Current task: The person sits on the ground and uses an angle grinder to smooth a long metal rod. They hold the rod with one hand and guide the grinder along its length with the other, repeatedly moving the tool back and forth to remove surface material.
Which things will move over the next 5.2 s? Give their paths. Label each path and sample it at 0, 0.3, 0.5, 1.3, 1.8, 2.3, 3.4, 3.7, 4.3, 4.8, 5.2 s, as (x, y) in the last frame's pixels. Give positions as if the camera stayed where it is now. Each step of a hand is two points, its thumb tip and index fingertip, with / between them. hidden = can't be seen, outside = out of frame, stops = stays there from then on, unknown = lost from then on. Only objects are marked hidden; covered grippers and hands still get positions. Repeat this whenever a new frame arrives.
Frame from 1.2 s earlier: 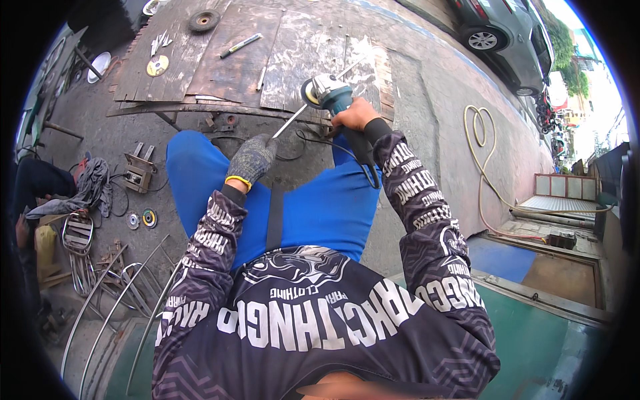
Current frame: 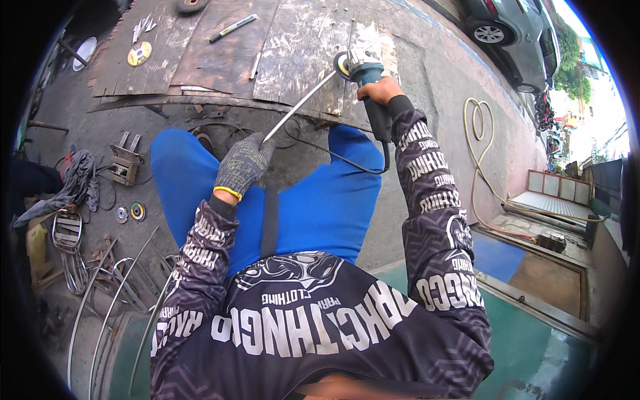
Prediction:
teal angle grinder: (368, 78) (389, 64) (400, 57) (380, 66) (344, 94) (335, 111) (406, 52) (409, 55) (366, 85) (329, 113) (350, 100)
long silver metal rod: (313, 92) (319, 88) (322, 86) (311, 99) (306, 93) (305, 102) (317, 90) (318, 95) (305, 100) stops
left hand: (271, 142)/(262, 142) (271, 147)/(262, 150) (271, 150)/(264, 152) (271, 149)/(264, 148) (265, 136)/(260, 134) (265, 143)/(259, 140) (271, 149)/(264, 151) (273, 154)/(265, 157) (265, 144)/(260, 144) stops
right hand: (360, 96)/(373, 93) (378, 76)/(391, 81) (389, 65)/(399, 71) (368, 81)/(382, 83) (337, 116)/(352, 109) (330, 136)/(345, 119) (395, 58)/(402, 65) (397, 62)/(401, 66) (357, 102)/(371, 99) (323, 137)/(337, 118) (344, 122)/(361, 108)

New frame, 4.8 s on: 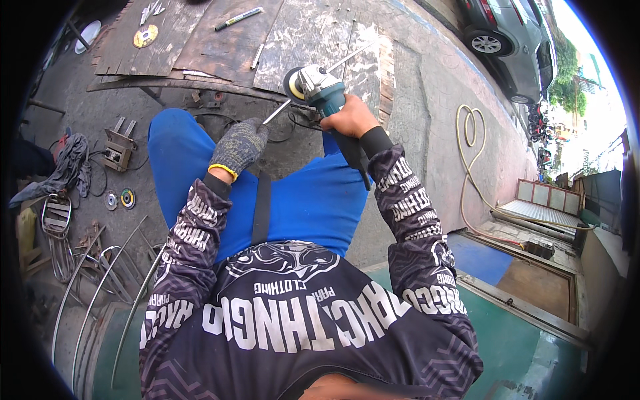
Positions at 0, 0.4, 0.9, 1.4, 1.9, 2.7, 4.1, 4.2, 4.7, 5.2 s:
teal angle grinder: (331, 102) (351, 92) (388, 64) (413, 54) (397, 54) (340, 88) (384, 67) (393, 63) (409, 51) (386, 61)
long silver metal rod: (306, 87) (309, 87) (312, 86) (327, 92) (317, 86) (311, 81) (312, 86) (314, 87) stops
left hand: (264, 126)/(258, 126) (266, 127)/(258, 128) (268, 132)/(259, 133) (273, 155)/(265, 151) (270, 137)/(261, 139) (268, 118)/(260, 119) (269, 132)/(258, 137) (271, 136)/(261, 141) (272, 149)/(262, 152) (271, 137)/(263, 136)
right hand: (324, 125)/(338, 108) (344, 112)/(361, 101) (377, 76)/(387, 79) (401, 61)/(406, 66) (386, 61)/(393, 67) (331, 106)/(349, 102) (370, 80)/(381, 83) (380, 72)/(390, 77) (397, 56)/(400, 60) (373, 72)/(386, 74)

